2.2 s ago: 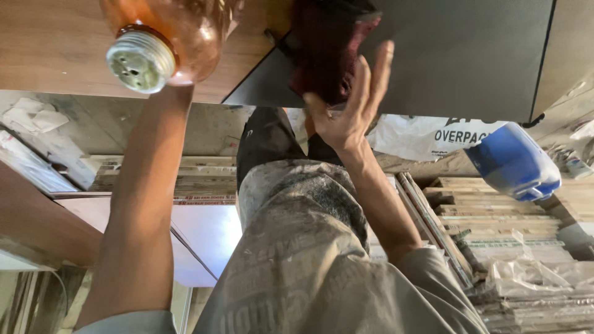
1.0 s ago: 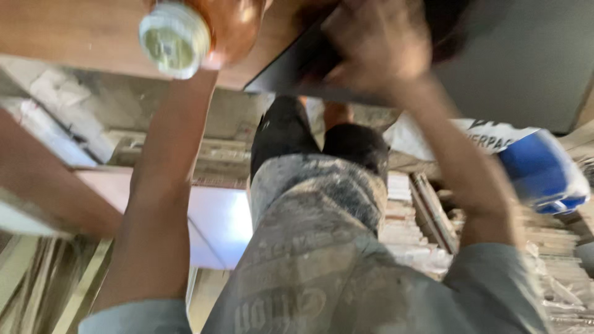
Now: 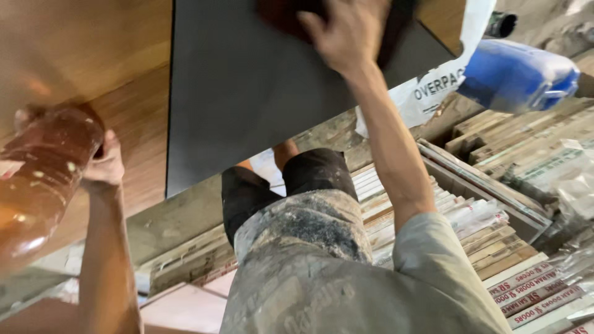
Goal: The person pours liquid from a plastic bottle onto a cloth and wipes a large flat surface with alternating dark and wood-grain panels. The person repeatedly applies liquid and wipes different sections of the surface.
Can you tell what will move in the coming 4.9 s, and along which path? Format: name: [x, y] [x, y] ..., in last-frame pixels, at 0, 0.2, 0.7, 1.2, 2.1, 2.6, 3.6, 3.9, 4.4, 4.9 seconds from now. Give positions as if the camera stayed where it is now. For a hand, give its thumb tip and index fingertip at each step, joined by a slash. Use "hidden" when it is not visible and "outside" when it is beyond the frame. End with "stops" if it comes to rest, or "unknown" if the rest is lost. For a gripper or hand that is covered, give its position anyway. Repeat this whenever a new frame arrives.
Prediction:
plastic bottle of amber liquid: [39, 181] [19, 193] [13, 189] [7, 189] [51, 182] [66, 169] [19, 142] [125, 227] outside outside
dark maroon cloth: [325, 19] [410, 39] [243, 67] [367, 66] [219, 103] outside outside outside outside outside
left hand: [48, 139]/[61, 121] [48, 145]/[54, 118] [103, 132]/[18, 129] [98, 129]/[21, 143] [82, 137]/[49, 112] [29, 112]/[47, 118] [36, 158]/outside [111, 251]/[112, 219] outside outside
right hand: [306, 17]/outside [398, 42]/[429, 23] [209, 89]/[234, 44] [353, 72]/[389, 50] [206, 104]/[196, 54] [179, 37]/outside outside unknown

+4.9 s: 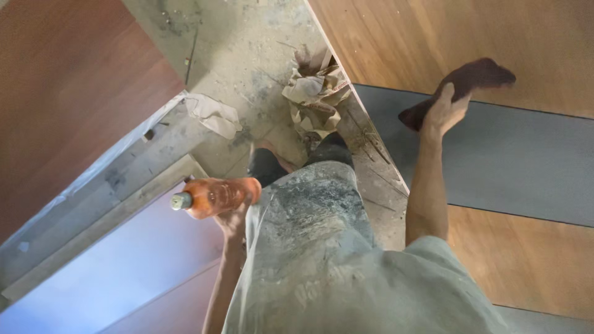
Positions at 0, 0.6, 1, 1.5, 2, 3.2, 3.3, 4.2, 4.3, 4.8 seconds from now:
plastic bottle of amber liquid: [217, 196] [89, 57] outside outside outside outside outside outside hidden hidden
dark maroon cloth: [457, 88] [364, 51] [337, 4] [436, 68] outside outside outside hidden hidden hidden
left hand: [247, 196]/[224, 187] [133, 80]/[92, 48] outside outside outside outside outside outside outside unknown
right hand: [451, 83]/[472, 79] [349, 41]/[367, 23] [330, 21]/outside [479, 51]/[486, 64] outside outside outside unknown

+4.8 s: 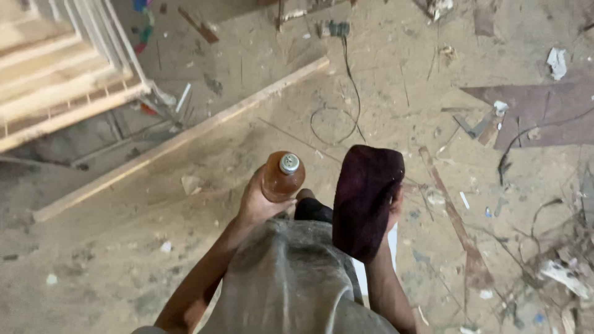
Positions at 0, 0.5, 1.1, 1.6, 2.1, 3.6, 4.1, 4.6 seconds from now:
plastic bottle of amber liquid: [282, 176] [263, 37] outside outside outside outside outside outside
dark maroon cloth: [366, 199] [336, 35] outside outside outside hidden outside outside
left hand: [294, 200]/[274, 163] [272, 59]/[253, 26] outside outside outside outside outside outside
right hand: [397, 191]/[375, 175] [366, 8]/[339, 1] outside outside outside unknown

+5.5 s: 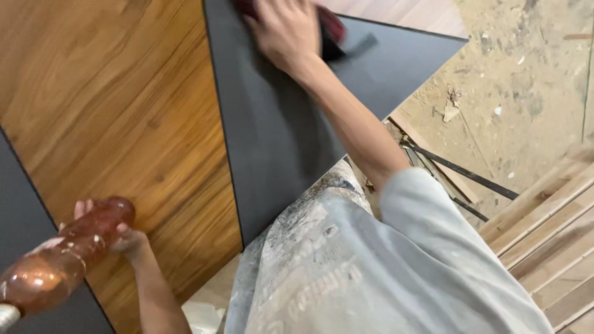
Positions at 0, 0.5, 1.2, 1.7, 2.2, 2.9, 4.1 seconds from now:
plastic bottle of amber liquid: [67, 255] [56, 258] [56, 251] [72, 239] [51, 257] [76, 238] outside
dark maroon cloth: [302, 20] [368, 37] [438, 60] [381, 75] [439, 45] [228, 59] [93, 228]
left hand: [118, 223]/[63, 222] [110, 227]/[64, 223] [104, 230]/[61, 218] [101, 229]/[61, 218] [111, 224]/[73, 213] [126, 209]/[73, 214] [69, 314]/[33, 323]
right hand: [250, 20]/[259, 0] [328, 33]/[348, 8] [411, 41]/[433, 28] [350, 78]/[373, 59] [411, 28]/[434, 11] [191, 100]/[170, 74] [135, 249]/[113, 233]

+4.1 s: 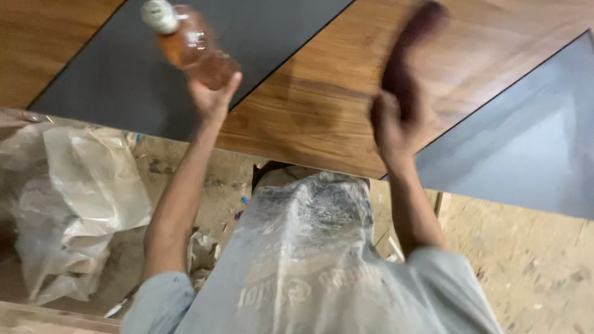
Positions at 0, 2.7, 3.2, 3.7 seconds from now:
plastic bottle of amber liquid: [193, 48] outside outside outside
dark maroon cloth: [408, 56] outside outside hidden
left hand: [237, 79]/[211, 53] [225, 1]/outside [231, 4]/outside [243, 7]/outside
right hand: [391, 97]/[395, 73] outside outside unknown

